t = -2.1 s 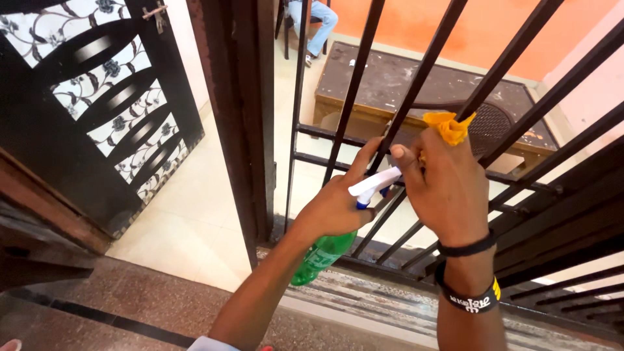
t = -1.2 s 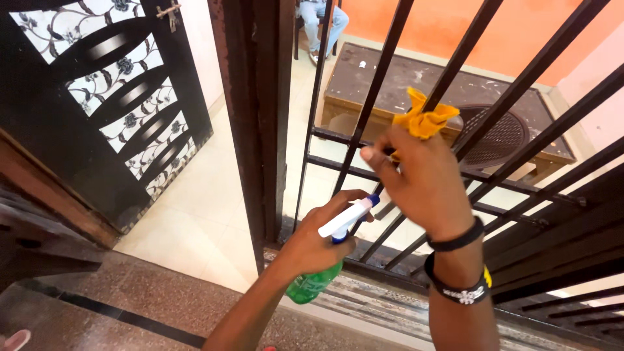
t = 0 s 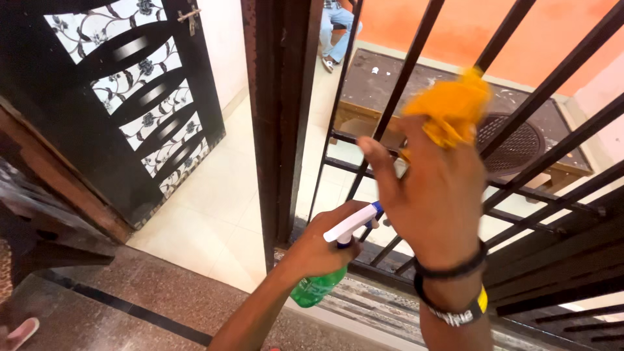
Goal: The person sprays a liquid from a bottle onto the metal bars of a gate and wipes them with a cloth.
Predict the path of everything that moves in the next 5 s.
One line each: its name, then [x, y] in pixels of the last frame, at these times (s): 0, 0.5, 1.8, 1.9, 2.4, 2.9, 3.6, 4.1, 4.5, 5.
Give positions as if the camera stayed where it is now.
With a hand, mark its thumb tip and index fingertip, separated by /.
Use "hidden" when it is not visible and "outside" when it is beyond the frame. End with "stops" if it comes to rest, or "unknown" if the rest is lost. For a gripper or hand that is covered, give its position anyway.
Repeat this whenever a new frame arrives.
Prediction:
green spray bottle with white nozzle: [330, 261] [321, 263] [316, 267] [314, 260] [304, 268] [303, 260] [295, 255] [281, 254] [276, 259] [264, 258]
yellow cloth: [449, 107] [397, 107] [376, 247] [376, 228] [357, 158] [357, 148] [351, 159] [337, 155] [328, 172] [328, 167]
left hand: [356, 247]/[376, 214] [348, 247]/[366, 217] [354, 262]/[371, 231] [346, 249]/[360, 224] [333, 250]/[347, 227] [331, 246]/[341, 228] [319, 242]/[330, 223] [305, 240]/[314, 222] [299, 243]/[307, 221] [288, 241]/[296, 222]
right hand: [365, 139]/[401, 128] [342, 143]/[365, 143] [375, 244]/[358, 198] [361, 236]/[364, 199] [362, 169]/[364, 151] [371, 161]/[366, 141] [342, 179]/[350, 152] [329, 183]/[334, 150] [313, 190]/[330, 164] [307, 206]/[328, 166]

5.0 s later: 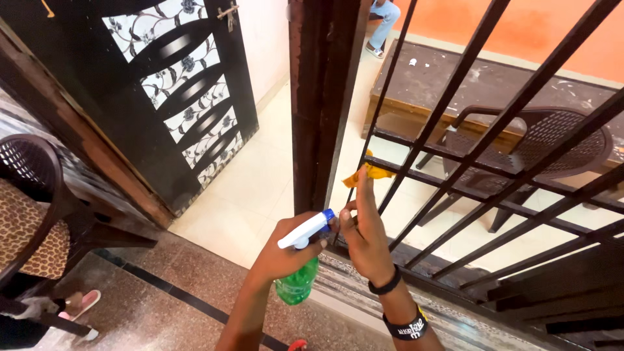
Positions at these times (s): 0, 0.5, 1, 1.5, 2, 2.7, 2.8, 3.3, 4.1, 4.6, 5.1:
green spray bottle with white nozzle: [298, 260] [299, 260] [300, 257] [298, 260] [300, 263] [305, 270] [309, 269] [321, 272] [330, 297] [362, 299] [344, 301]
yellow cloth: [367, 173] [368, 177] [361, 193] [348, 228] [348, 223] [360, 256] [375, 249] [366, 246] [365, 232] [371, 295] [387, 257]
left hand: [323, 245]/[331, 226] [323, 245]/[329, 225] [322, 243]/[328, 221] [319, 249]/[329, 228] [322, 252]/[335, 232] [326, 260]/[337, 241] [334, 258]/[342, 239] [345, 262]/[354, 242] [354, 291]/[346, 261] [382, 314]/[367, 262] [354, 297]/[356, 258]
right hand: [343, 211]/[367, 171] [349, 220]/[365, 178] [337, 231]/[357, 193] [326, 266]/[346, 234] [334, 263]/[347, 233] [342, 290]/[358, 258] [351, 286]/[371, 253] [349, 283]/[364, 249] [359, 261]/[366, 235] [378, 309]/[366, 298] [373, 282]/[386, 254]

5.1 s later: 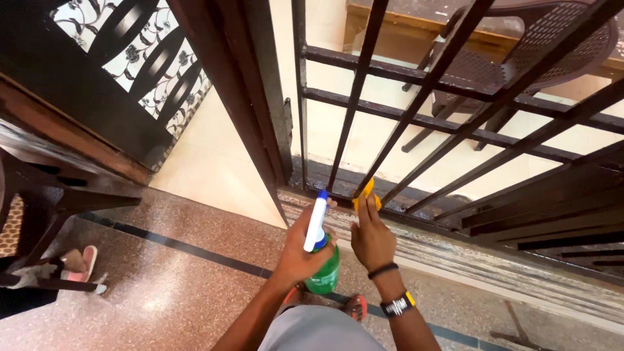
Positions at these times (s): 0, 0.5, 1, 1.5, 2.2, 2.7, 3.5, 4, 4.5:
green spray bottle with white nozzle: [320, 249] [308, 256] [308, 257] [307, 267] [310, 266] [314, 268] stops
yellow cloth: [367, 195] [366, 192] [365, 187] [365, 186] [360, 188] [360, 182] [387, 182] [385, 183] [388, 190]
left hand: [331, 243]/[329, 204] [322, 250]/[322, 209] [327, 251]/[330, 214] [328, 257]/[327, 235] [330, 251]/[325, 235] [334, 257]/[332, 239] [335, 259]/[340, 238] stops
right hand: [353, 221]/[366, 192] [358, 224]/[365, 194] [354, 223]/[363, 189] [353, 220]/[364, 187] [350, 224]/[362, 190] [351, 217]/[360, 183] [370, 209]/[387, 184] [367, 210]/[387, 183] [372, 218]/[391, 188]

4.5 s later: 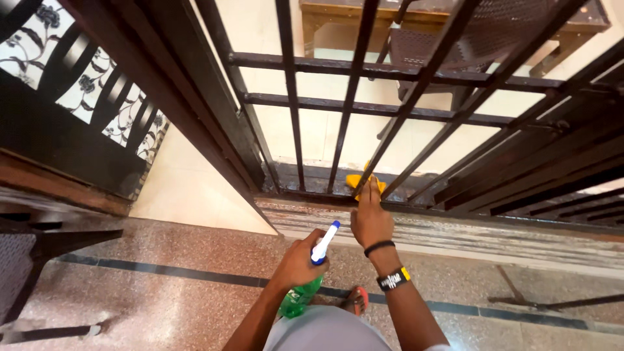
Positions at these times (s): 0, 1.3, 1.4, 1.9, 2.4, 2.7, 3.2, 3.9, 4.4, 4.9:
yellow cloth: [366, 181] [367, 203] [375, 210] [388, 179] [388, 185] [391, 193] [392, 213] [417, 198] [417, 192] [411, 188]
right hand: [355, 211]/[368, 179] [372, 221]/[367, 208] [382, 229]/[379, 210] [380, 206]/[386, 185] [379, 212]/[390, 188] [375, 229]/[390, 202] [399, 224]/[400, 211] [416, 222]/[417, 199] [414, 214]/[415, 198] [386, 212]/[400, 192]

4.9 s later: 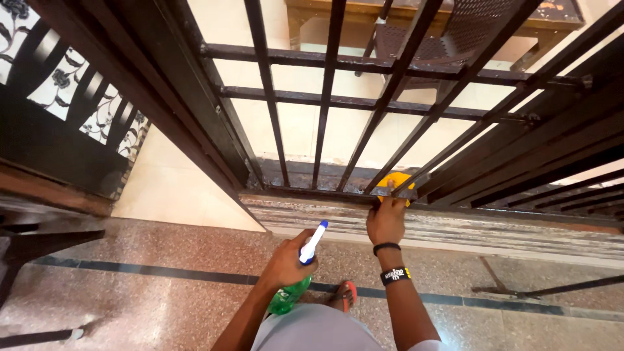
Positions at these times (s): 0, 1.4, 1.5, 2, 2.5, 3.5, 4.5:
green spray bottle with white nozzle: [297, 270] [268, 270] [261, 268] [252, 269] [250, 264] [301, 257] [308, 260]
yellow cloth: [397, 185] [312, 184] [317, 178] [287, 187] [389, 189] [409, 203] [444, 173]
left hand: [314, 262]/[317, 232] [284, 259]/[286, 232] [276, 259]/[278, 229] [268, 258]/[273, 228] [266, 258]/[276, 227] [318, 252]/[323, 222] [326, 252]/[329, 222]
right hand: [373, 210]/[387, 190] [303, 215]/[313, 192] [299, 212]/[313, 188] [277, 219]/[283, 192] [365, 213]/[388, 199] [392, 216]/[418, 196] [431, 189]/[453, 170]

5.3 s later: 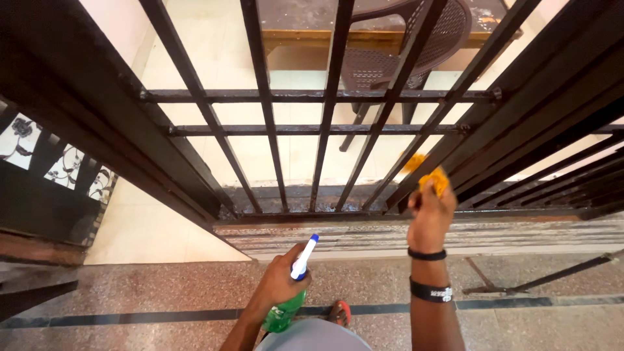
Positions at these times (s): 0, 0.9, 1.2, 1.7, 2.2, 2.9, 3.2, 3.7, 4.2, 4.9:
yellow cloth: [430, 176] [468, 159] [456, 153] [411, 179] [450, 154] [446, 151] [439, 160] [409, 177] [397, 204] [388, 203]
right hand: [428, 180]/[429, 166] [476, 167]/[488, 167] [451, 165]/[464, 147] [395, 198]/[428, 170] [437, 173]/[453, 154] [440, 166]/[445, 147] [426, 176]/[433, 160] [407, 199]/[410, 180] [402, 226]/[402, 203] [391, 238]/[389, 213]

